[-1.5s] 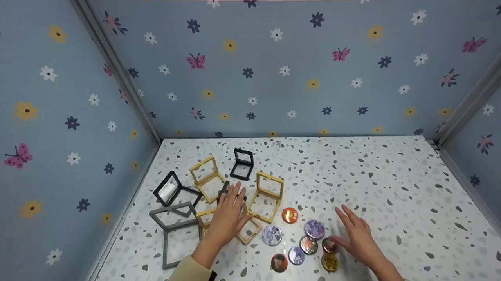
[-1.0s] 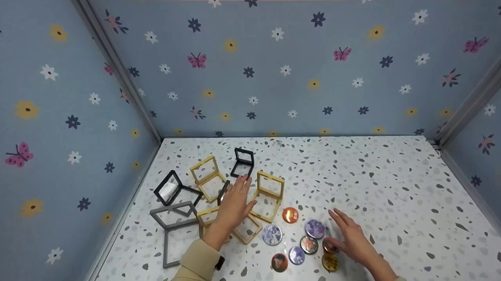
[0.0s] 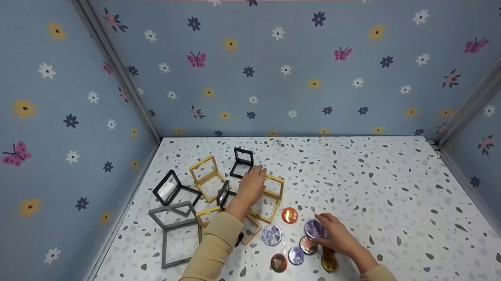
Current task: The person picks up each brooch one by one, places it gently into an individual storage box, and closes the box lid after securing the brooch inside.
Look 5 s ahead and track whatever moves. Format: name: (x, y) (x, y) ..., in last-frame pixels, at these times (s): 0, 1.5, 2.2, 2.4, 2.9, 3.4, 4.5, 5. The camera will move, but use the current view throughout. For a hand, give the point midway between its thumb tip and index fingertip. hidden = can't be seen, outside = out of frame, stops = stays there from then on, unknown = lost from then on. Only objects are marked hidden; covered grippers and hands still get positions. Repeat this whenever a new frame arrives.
yellow square display box: (268, 198) (268, 198) (270, 198) (270, 198) (275, 199) (278, 201) stops
purple round brooch: (314, 229) (312, 228) (309, 227) (308, 226) (304, 221) (299, 219) (285, 210) (283, 210)
orange round brooch: (290, 215) (290, 215) (290, 215) (290, 215) (295, 214) hidden (311, 213) (311, 213)
right hand: (306, 223) (303, 225) (302, 222) (300, 221) (295, 217) (289, 213) (277, 205) (274, 205)

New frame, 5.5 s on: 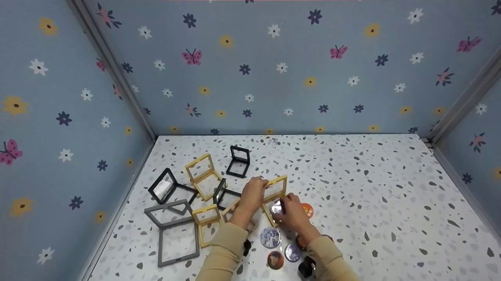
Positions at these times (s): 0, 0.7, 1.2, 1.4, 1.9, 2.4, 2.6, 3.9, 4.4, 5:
left hand: (263, 183) (263, 184) (264, 184) (264, 184) (267, 186) (270, 190) (272, 194) (277, 216) stops
right hand: (269, 203) (273, 203) (281, 206) (283, 208) stops

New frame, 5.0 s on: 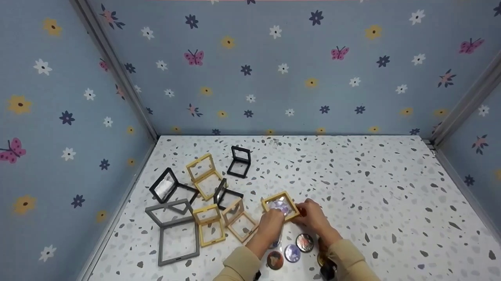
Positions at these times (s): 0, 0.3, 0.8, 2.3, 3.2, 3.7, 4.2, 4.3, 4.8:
yellow square display box: (281, 207) (281, 207) (280, 207) (278, 205) (279, 192) (285, 188) (296, 186) (298, 185) (311, 186)
purple round brooch: (280, 207) (280, 207) (280, 207) (278, 204) (279, 192) (284, 188) (296, 186) (298, 185) (311, 186)
left hand: (274, 216) (274, 216) (272, 218) (226, 204) (222, 206) (222, 207) (224, 208) stops
right hand: (286, 210) (286, 210) (287, 208) (276, 209) (278, 199) (283, 194) (294, 192) (296, 191) (310, 192)

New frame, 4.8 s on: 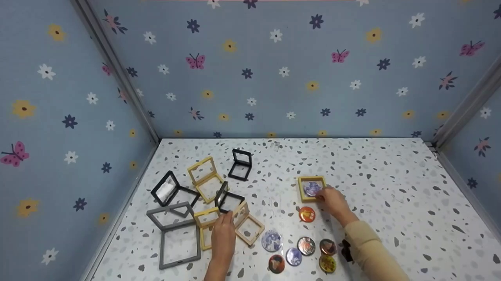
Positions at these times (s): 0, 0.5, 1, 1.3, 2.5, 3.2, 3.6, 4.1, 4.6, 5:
yellow square display box: (312, 189) (327, 190) (337, 190) (345, 192) (366, 195) (372, 197) stops
purple round brooch: (312, 189) (327, 190) (337, 190) (345, 192) (366, 195) (372, 197) stops
beige square display box: (247, 224) (250, 224) (254, 222) (258, 221) (262, 220) stops
left hand: (228, 212) (231, 211) (236, 210) (240, 208) (244, 207) stops
right hand: (312, 195) (325, 196) (336, 196) (344, 198) (366, 202) (372, 204) (370, 204) (352, 202) (330, 203) (314, 206)

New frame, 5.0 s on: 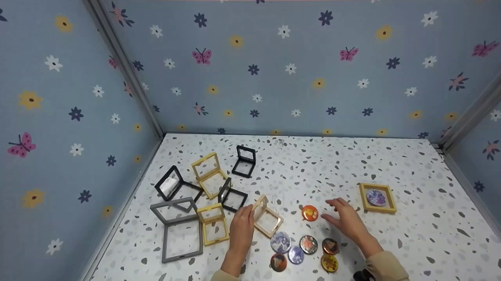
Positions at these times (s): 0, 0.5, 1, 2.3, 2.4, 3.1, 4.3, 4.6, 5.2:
orange round brooch: (310, 213) (310, 213) (309, 212) (303, 213) (303, 214) (288, 217) (269, 219) stops
right hand: (318, 205) (305, 208) (301, 209) (294, 211) (293, 211) (277, 213) (260, 216) stops

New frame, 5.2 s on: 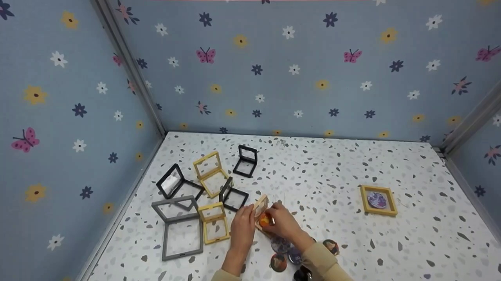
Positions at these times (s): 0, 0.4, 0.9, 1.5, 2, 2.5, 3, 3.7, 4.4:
left hand: (249, 204) (249, 204) (249, 204) (249, 204) (250, 205) (255, 210) (260, 217) (266, 226) (266, 231)
right hand: (257, 216) (258, 216) (265, 215) (274, 215) stops

